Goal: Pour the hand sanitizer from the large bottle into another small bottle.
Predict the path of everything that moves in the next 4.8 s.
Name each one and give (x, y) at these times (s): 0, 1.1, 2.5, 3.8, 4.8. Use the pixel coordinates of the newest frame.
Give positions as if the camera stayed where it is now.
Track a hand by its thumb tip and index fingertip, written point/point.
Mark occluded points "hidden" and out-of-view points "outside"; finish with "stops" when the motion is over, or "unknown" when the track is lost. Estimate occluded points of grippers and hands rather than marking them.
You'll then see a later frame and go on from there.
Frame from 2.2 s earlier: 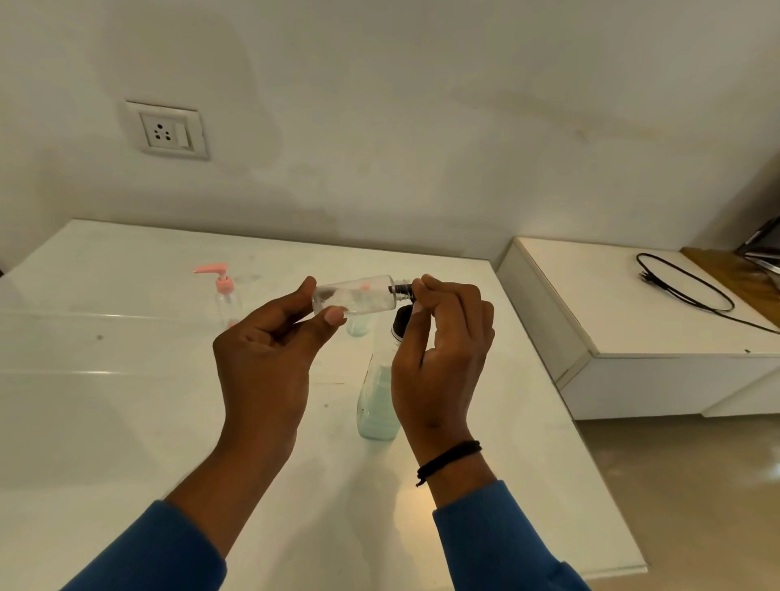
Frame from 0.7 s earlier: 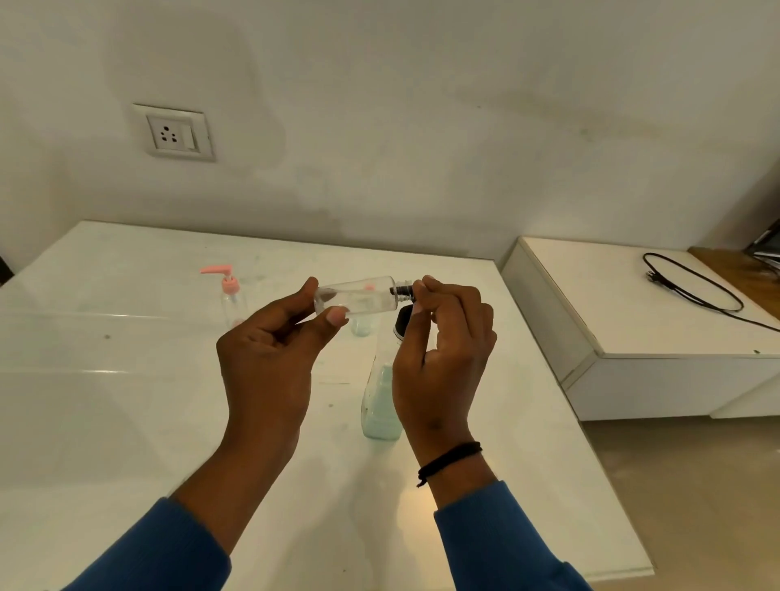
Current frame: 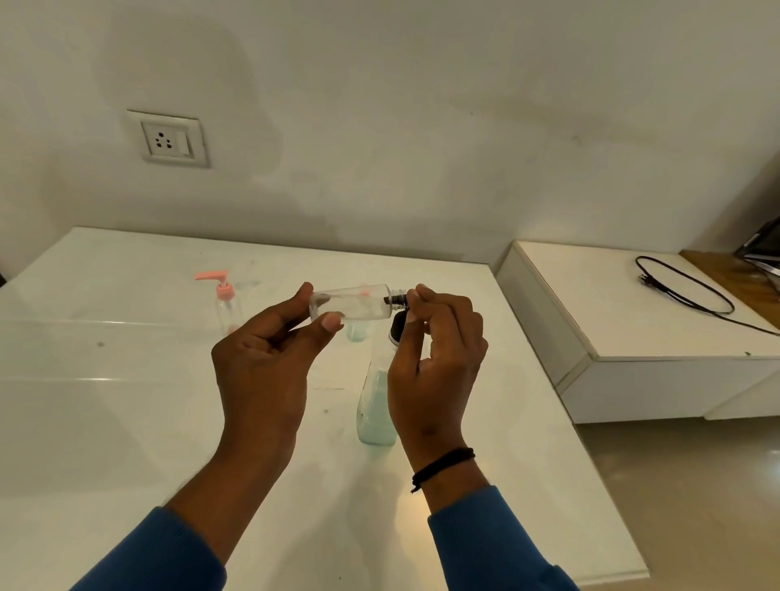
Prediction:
left hand: (334, 313)/(309, 279) (334, 317)/(313, 286) (340, 320)/(318, 286) (330, 309)/(315, 287) (335, 317)/(323, 292)

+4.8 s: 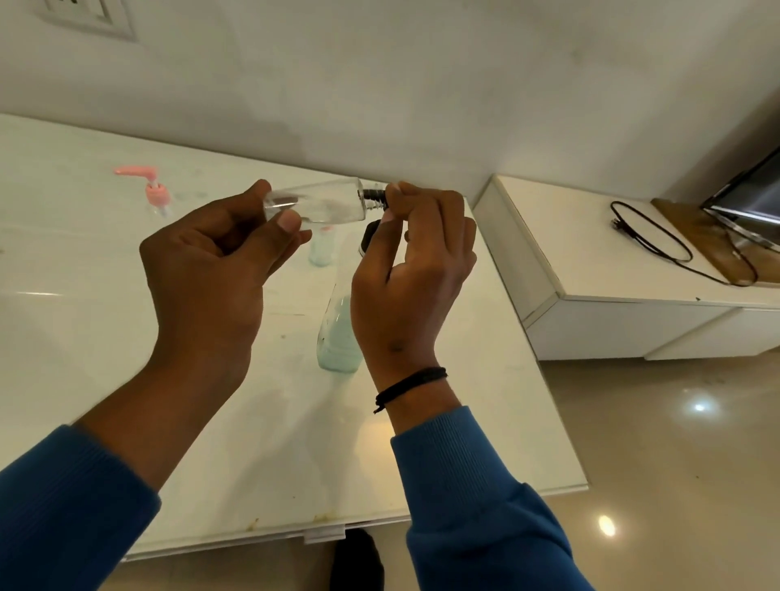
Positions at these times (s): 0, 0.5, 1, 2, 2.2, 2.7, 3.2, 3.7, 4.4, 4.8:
left hand: (285, 218)/(271, 189) (288, 214)/(267, 181) (284, 213)/(263, 183) (276, 213)/(260, 184) (283, 217)/(265, 187) (292, 229)/(259, 179) (293, 236)/(265, 189) (295, 239)/(267, 192) (295, 236)/(265, 188) (301, 235)/(270, 186)

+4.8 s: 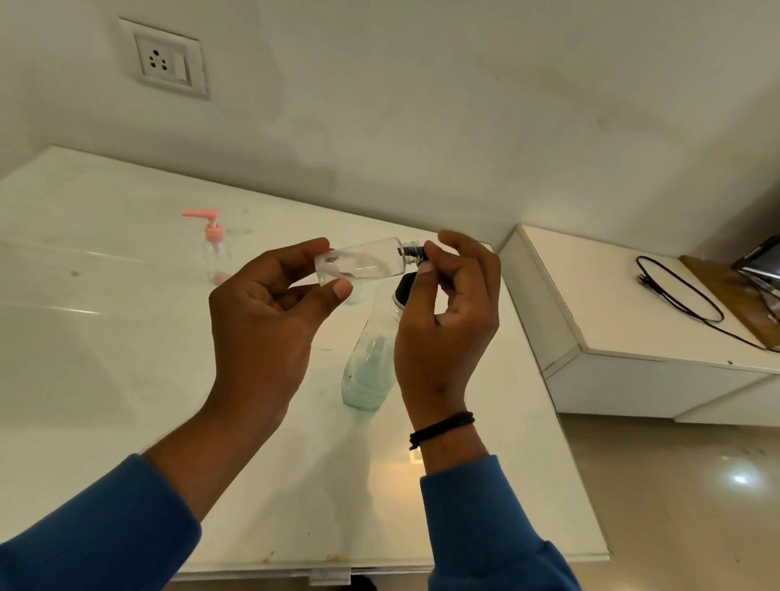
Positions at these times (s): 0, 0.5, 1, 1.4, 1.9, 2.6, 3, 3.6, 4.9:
right hand: (435, 268)/(430, 254) (428, 274)/(425, 257) (425, 276)/(423, 261) (429, 273)/(425, 256) (429, 272)/(425, 255) (423, 279)/(418, 266) (423, 277)/(418, 263) (420, 279)/(419, 261) (426, 275)/(421, 250)

